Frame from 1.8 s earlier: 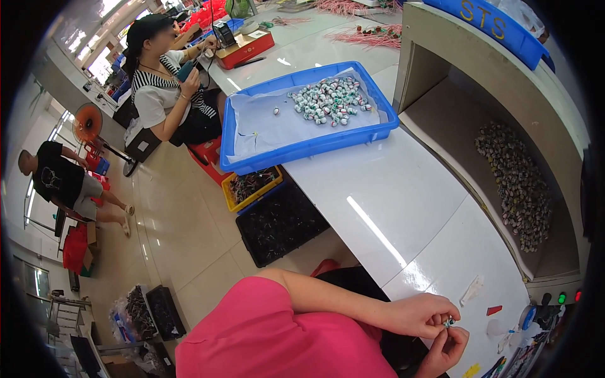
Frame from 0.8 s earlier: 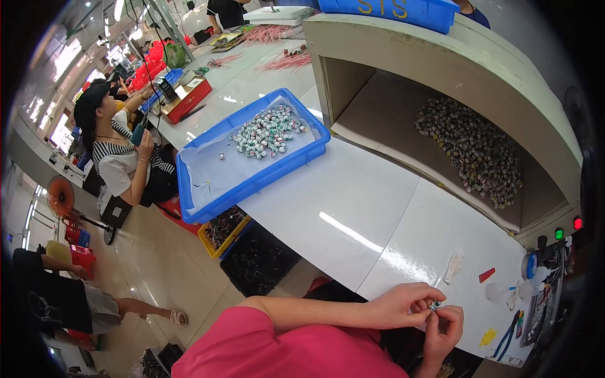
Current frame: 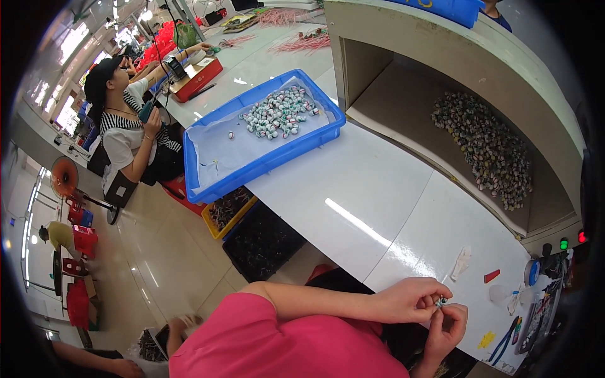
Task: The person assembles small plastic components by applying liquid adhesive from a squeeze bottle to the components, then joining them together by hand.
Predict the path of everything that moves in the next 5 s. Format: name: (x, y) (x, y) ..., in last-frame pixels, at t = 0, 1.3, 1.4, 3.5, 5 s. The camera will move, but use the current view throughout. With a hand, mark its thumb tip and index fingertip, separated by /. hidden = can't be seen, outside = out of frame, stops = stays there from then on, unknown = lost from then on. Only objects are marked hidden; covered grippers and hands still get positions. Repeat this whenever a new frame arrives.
small white and teal plastic figurine: (441, 301) (442, 300) (442, 300) (421, 297) (434, 298)
left hand: (431, 312)/(446, 297) (434, 308)/(447, 294) (434, 310)/(446, 295) (410, 305)/(431, 288) (424, 299)/(442, 291)

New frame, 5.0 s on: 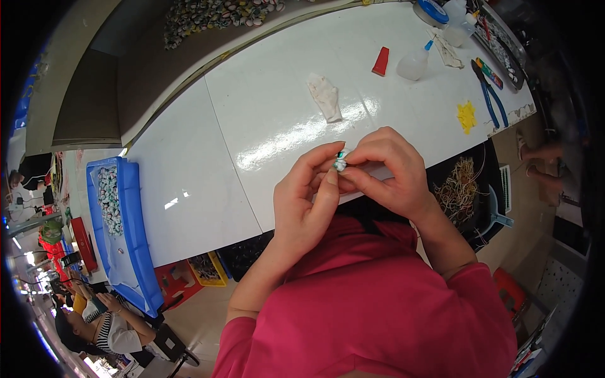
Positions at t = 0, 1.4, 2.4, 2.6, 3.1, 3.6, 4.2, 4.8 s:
small white and teal plastic figurine: (340, 161) (348, 154) (354, 157) (354, 159) (350, 155) (380, 142) (375, 138) (383, 135)
left hand: (331, 176)/(340, 144) (347, 172)/(337, 141) (353, 175)/(347, 158) (354, 176)/(346, 162) (354, 172)/(348, 156) (383, 165)/(371, 156) (379, 160)/(376, 144) (387, 154)/(382, 137)
right hand: (349, 172)/(356, 159) (359, 167)/(362, 151) (366, 170)/(367, 155) (367, 172)/(368, 157) (367, 165)/(367, 150) (391, 155)/(392, 139) (383, 151)/(386, 135) (392, 147)/(392, 130)

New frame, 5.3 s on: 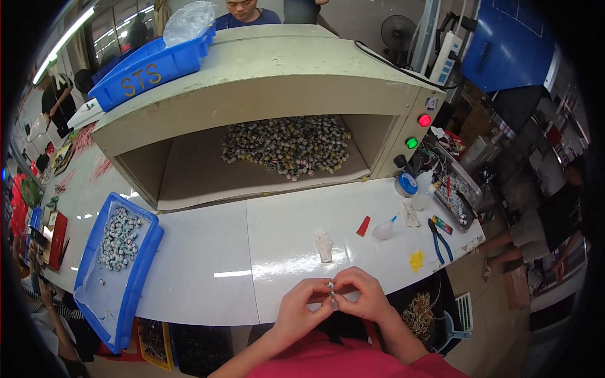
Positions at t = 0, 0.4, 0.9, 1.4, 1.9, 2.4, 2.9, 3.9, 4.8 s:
small white and teal plastic figurine: (331, 287) (337, 286) (351, 290) (322, 294) (324, 293) (325, 294) (340, 297) (350, 309) (328, 286)
left hand: (331, 300)/(329, 290) (334, 299)/(334, 288) (348, 301)/(348, 289) (318, 302)/(316, 290) (320, 301)/(319, 289) unknown
right hand: (336, 296)/(338, 286) (342, 296)/(343, 285) (356, 300)/(357, 289) (327, 304)/(329, 294) (331, 303)/(333, 296) (331, 304)/(334, 295) (347, 304)/(349, 295) (361, 308)/(360, 299) (340, 285)/(342, 278)

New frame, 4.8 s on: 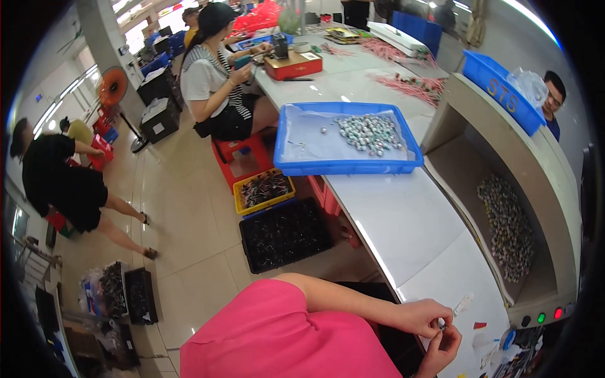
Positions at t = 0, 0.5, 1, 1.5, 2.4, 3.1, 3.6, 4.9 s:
small white and teal plastic figurine: (441, 323) (442, 327) (441, 327) (439, 329) (437, 331) (435, 331) (437, 329) (435, 336)
right hand: (440, 332)/(445, 330) (440, 334)/(448, 331) (438, 338)/(447, 333) (437, 339)/(446, 333) (435, 341)/(443, 337) (432, 342)/(441, 338) (433, 342)/(441, 338) (431, 347)/(440, 343)

